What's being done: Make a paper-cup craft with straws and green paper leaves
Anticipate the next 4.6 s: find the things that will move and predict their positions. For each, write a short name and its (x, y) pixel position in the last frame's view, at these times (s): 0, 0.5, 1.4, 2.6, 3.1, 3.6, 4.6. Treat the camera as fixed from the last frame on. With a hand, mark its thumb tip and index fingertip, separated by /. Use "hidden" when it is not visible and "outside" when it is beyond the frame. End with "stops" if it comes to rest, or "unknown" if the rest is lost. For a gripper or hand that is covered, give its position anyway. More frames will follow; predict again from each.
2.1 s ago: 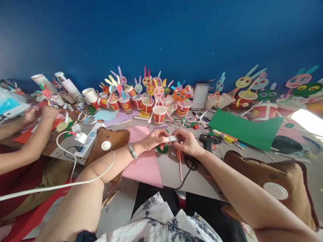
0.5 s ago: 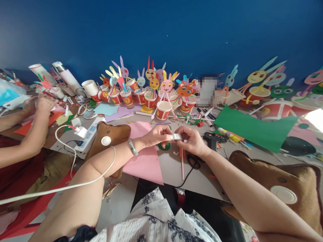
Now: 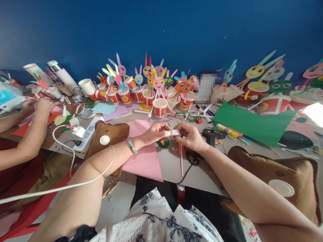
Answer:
right hand: (171, 137)/(176, 134) (173, 136)/(178, 133) (175, 137)/(179, 135) (175, 138)/(179, 136) (176, 138)/(179, 135) (177, 134)/(178, 132) (179, 132)/(178, 130)

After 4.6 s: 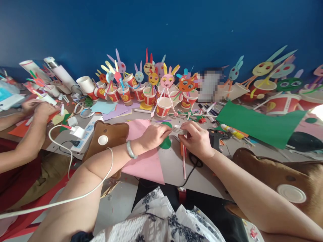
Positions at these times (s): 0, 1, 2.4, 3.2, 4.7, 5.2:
left hand: (170, 131)/(171, 132) (169, 131)/(166, 135) (177, 137)/(174, 133) (174, 135)/(175, 132) (175, 134)/(173, 132) (173, 131)/(171, 131)
right hand: (182, 133)/(180, 131) (181, 135)/(182, 133) (176, 134)/(177, 130) (177, 133)/(180, 130) (177, 133)/(180, 128) (176, 137)/(176, 132)

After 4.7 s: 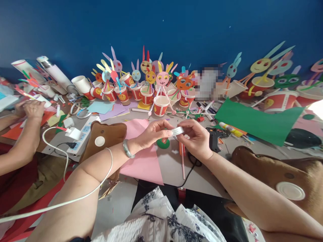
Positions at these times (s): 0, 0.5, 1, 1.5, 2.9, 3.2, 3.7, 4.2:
small roll of white tape: (177, 131) (175, 132) (170, 135) (171, 136) (175, 130) (178, 127) (176, 129) (174, 129)
left hand: (173, 133)/(171, 132) (171, 131)/(169, 130) (168, 138)/(165, 134) (167, 138)/(164, 134) (168, 131)/(171, 128) (171, 132)/(172, 125) (175, 132)/(174, 129) (171, 130)/(168, 129)
right hand: (175, 132)/(178, 128) (174, 137)/(174, 132) (173, 137)/(170, 134) (174, 137)/(170, 134) (174, 133)/(175, 130) (177, 130)/(179, 127) (174, 130)/(175, 125) (175, 132)/(176, 126)

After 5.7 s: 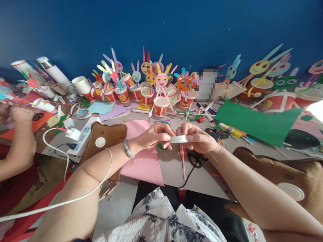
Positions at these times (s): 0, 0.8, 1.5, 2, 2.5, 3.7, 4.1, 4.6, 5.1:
small roll of white tape: (178, 139) (175, 136) (175, 134) (174, 136) (174, 134) (172, 138) stops
left hand: (173, 139)/(171, 138) (171, 136)/(166, 133) (172, 138)/(169, 134) (175, 135)/(168, 133) (168, 138)/(166, 133) (169, 140)/(166, 136) (172, 139)/(168, 136) (171, 141)/(166, 138) (166, 138)/(166, 136)
right hand: (187, 137)/(188, 137) (176, 141)/(178, 134) (177, 139)/(179, 133) (172, 139)/(174, 133) (174, 135)/(175, 132) (170, 140)/(174, 136) stops

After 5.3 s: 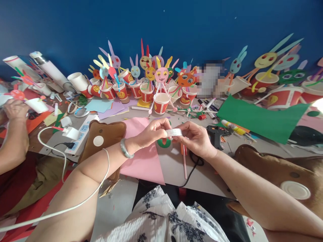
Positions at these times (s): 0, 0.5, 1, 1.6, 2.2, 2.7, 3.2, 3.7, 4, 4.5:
small roll of white tape: (174, 132) (174, 134) (175, 131) (175, 132) (174, 136) (174, 137) (174, 133) (178, 128) (178, 129) (177, 131)
left hand: (169, 135)/(168, 133) (171, 136)/(168, 133) (179, 131)/(169, 131) (176, 131)/(170, 132) (171, 137)/(167, 135) (174, 136)/(168, 134) (169, 135)/(170, 133) (177, 131)/(173, 127) (178, 134)/(173, 129) (178, 135)/(175, 131)
right hand: (173, 140)/(177, 133) (171, 141)/(174, 134) (171, 135)/(174, 129) (172, 138)/(176, 132) (170, 143)/(176, 136) (171, 141)/(175, 136) (175, 138)/(179, 133) (186, 128)/(182, 127) (184, 129)/(182, 129) (186, 130)/(182, 130)

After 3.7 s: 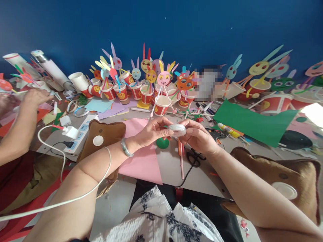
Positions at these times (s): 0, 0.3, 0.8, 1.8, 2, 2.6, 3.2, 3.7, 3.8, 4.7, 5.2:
left hand: (176, 132)/(172, 129) (177, 135)/(172, 131) (177, 136)/(173, 132) (174, 132)/(180, 130) (174, 132)/(179, 130) (172, 129)/(174, 131) (173, 130)/(169, 131) (172, 130)/(168, 132) (173, 130)/(168, 132) (174, 127)/(171, 124) (178, 133)/(171, 132)
right hand: (184, 129)/(181, 129) (183, 130)/(180, 131) (184, 131)/(181, 131) (175, 130)/(177, 126) (174, 129)/(173, 124) (172, 132)/(171, 128) (174, 131)/(172, 126) (175, 132)/(170, 125) (174, 132)/(170, 125) (182, 126)/(179, 126) (173, 134)/(175, 132)

